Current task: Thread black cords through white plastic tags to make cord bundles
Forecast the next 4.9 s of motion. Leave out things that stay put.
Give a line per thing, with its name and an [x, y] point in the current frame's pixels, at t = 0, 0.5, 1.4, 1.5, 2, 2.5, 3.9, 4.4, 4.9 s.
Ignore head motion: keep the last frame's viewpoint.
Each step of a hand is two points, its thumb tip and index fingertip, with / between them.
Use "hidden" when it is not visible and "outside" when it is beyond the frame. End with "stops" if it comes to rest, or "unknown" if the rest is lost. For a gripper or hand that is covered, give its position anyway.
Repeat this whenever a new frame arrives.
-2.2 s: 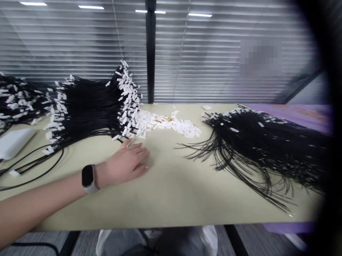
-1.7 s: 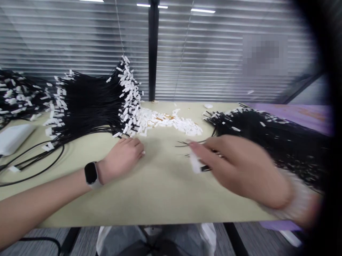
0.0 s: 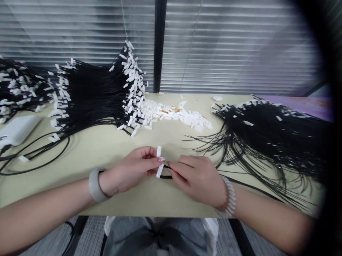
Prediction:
black cord bundle with white end connector: [168, 174] [197, 152] [169, 173] [170, 170] [179, 150] [186, 151] [167, 173] [173, 175] [189, 181]
small white plastic connector tag: [159, 151] [159, 151] [157, 155] [157, 156] [156, 159] [157, 146] [152, 145] stops
left hand: [164, 159]/[162, 160] [165, 158]/[163, 161] [165, 181]/[161, 177] [166, 177]/[163, 174] [163, 162]/[161, 161] [160, 151]/[161, 157] [154, 146]/[156, 156] [153, 147]/[153, 156] [155, 148]/[152, 157]
right hand: [174, 170]/[173, 171] [190, 139]/[189, 147] [169, 168]/[169, 170] [170, 165]/[168, 167] [176, 155]/[173, 152] [182, 159]/[175, 148] [173, 169]/[176, 177] [177, 161]/[178, 170] [188, 149]/[188, 150]

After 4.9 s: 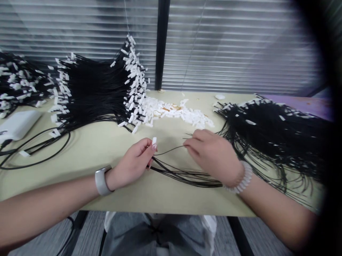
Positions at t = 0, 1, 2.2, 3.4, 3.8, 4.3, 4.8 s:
black cord bundle with white end connector: [190, 178] [199, 178] [185, 181] [184, 185] [173, 177] [166, 174] [171, 176]
small white plastic connector tag: [154, 142] [159, 146] [163, 152] [162, 154] [157, 145] stops
left hand: [156, 145]/[153, 154] [160, 150]/[156, 159] [164, 156]/[159, 166] [165, 158]/[159, 169] [159, 148]/[159, 159] stops

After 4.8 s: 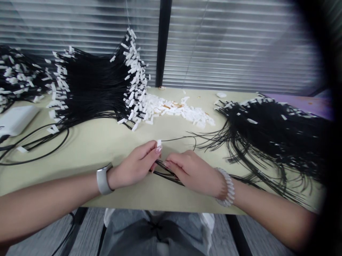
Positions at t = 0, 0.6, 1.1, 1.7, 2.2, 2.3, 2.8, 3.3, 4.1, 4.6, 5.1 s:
black cord bundle with white end connector: [171, 174] [198, 178] [195, 179] [188, 180] [185, 180] [185, 180] [184, 183] [189, 170] [176, 176] [195, 174] [191, 173]
small white plastic connector tag: [159, 144] [159, 143] [159, 145] [161, 148] [163, 150] [163, 150] [164, 155] [149, 133] [157, 142] [155, 139] [156, 139]
left hand: [161, 147]/[159, 159] [161, 148]/[157, 159] [162, 149]/[158, 161] [164, 152]/[159, 164] [166, 156]/[158, 165] [166, 156]/[159, 165] [166, 159]/[159, 167] [152, 137]/[153, 147] [160, 148]/[159, 157] [158, 143]/[157, 153] [159, 144]/[158, 153]
right hand: [167, 163]/[174, 170] [215, 119]/[212, 113] [196, 134]/[191, 121] [183, 148]/[183, 150] [178, 149]/[180, 153] [178, 149]/[180, 154] [173, 152]/[172, 154] [195, 161]/[214, 170] [168, 163]/[173, 172] [229, 113]/[224, 107] [195, 144]/[184, 132]

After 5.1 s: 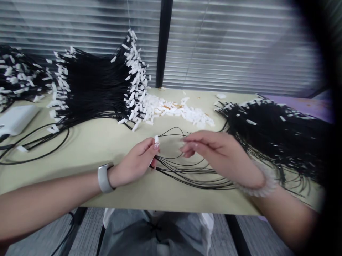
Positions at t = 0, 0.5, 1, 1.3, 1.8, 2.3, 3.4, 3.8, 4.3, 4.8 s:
black cord bundle with white end connector: [191, 173] [187, 173] [186, 173] [186, 174] [186, 174] [185, 177] [170, 170] [170, 169] [174, 171] [193, 171]
small white plastic connector tag: [157, 139] [159, 143] [159, 143] [159, 143] [159, 144] [162, 149] [158, 140] stops
left hand: [160, 144]/[159, 153] [161, 145]/[161, 157] [162, 146]/[161, 158] [162, 146]/[160, 158] [162, 146]/[161, 157] [165, 152]/[159, 164] [161, 144]/[160, 155] stops
right hand: [195, 145]/[185, 132] [187, 147]/[182, 148] [184, 152]/[181, 150] [182, 155]/[180, 154] [184, 150]/[181, 148] [178, 152]/[175, 152] [169, 166]/[176, 171] [173, 163]/[175, 164] [172, 161]/[185, 173] [206, 130]/[204, 129]

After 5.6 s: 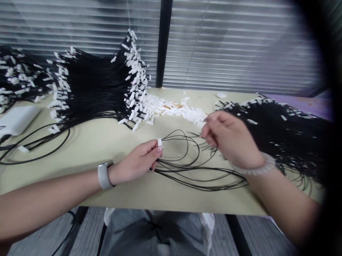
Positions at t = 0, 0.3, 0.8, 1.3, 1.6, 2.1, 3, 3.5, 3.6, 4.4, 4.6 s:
black cord bundle with white end connector: [192, 170] [188, 172] [186, 175] [185, 174] [186, 175] [184, 177] [191, 166] [173, 161] [173, 161] [180, 164] [188, 164]
small white plastic connector tag: [160, 143] [162, 145] [165, 150] [165, 151] [165, 152] [165, 156] [156, 140] [155, 138] stops
left hand: [163, 148]/[159, 159] [165, 151]/[160, 162] [168, 156]/[161, 164] [168, 156]/[162, 165] [167, 158]/[161, 166] [168, 162]/[161, 168] [160, 144]/[158, 155] [159, 142]/[158, 153] stops
right hand: [211, 119]/[207, 123] [183, 143]/[181, 140] [177, 149]/[181, 147] [177, 150]/[182, 149] [177, 151]/[181, 151] [177, 152]/[181, 152] [197, 132]/[200, 131] [177, 160]/[180, 168] [176, 160]/[181, 169] [181, 152]/[181, 157] [198, 134]/[193, 133]

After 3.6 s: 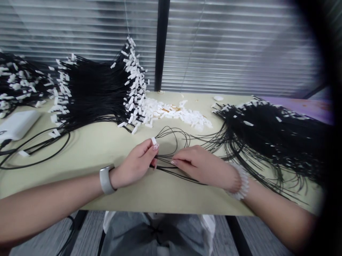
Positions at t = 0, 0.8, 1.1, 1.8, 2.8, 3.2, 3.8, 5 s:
black cord bundle with white end connector: [172, 164] [179, 166] [187, 166] [192, 165] [179, 173] [178, 173] [179, 173] [178, 177]
small white plastic connector tag: [154, 141] [154, 140] [153, 141] [157, 145] [160, 149] [160, 150] [160, 150] [162, 154]
left hand: [158, 145]/[157, 155] [158, 145]/[157, 155] [158, 145]/[156, 155] [161, 150]/[158, 159] [162, 153]/[160, 164] [163, 153]/[160, 165] [163, 154]/[161, 165] [164, 158]/[160, 173]
right hand: [175, 162]/[180, 171] [179, 155]/[179, 159] [195, 136]/[191, 136] [218, 114]/[223, 98] [178, 155]/[179, 158] [177, 155]/[177, 157] [178, 155]/[178, 157] [175, 160]/[176, 162]

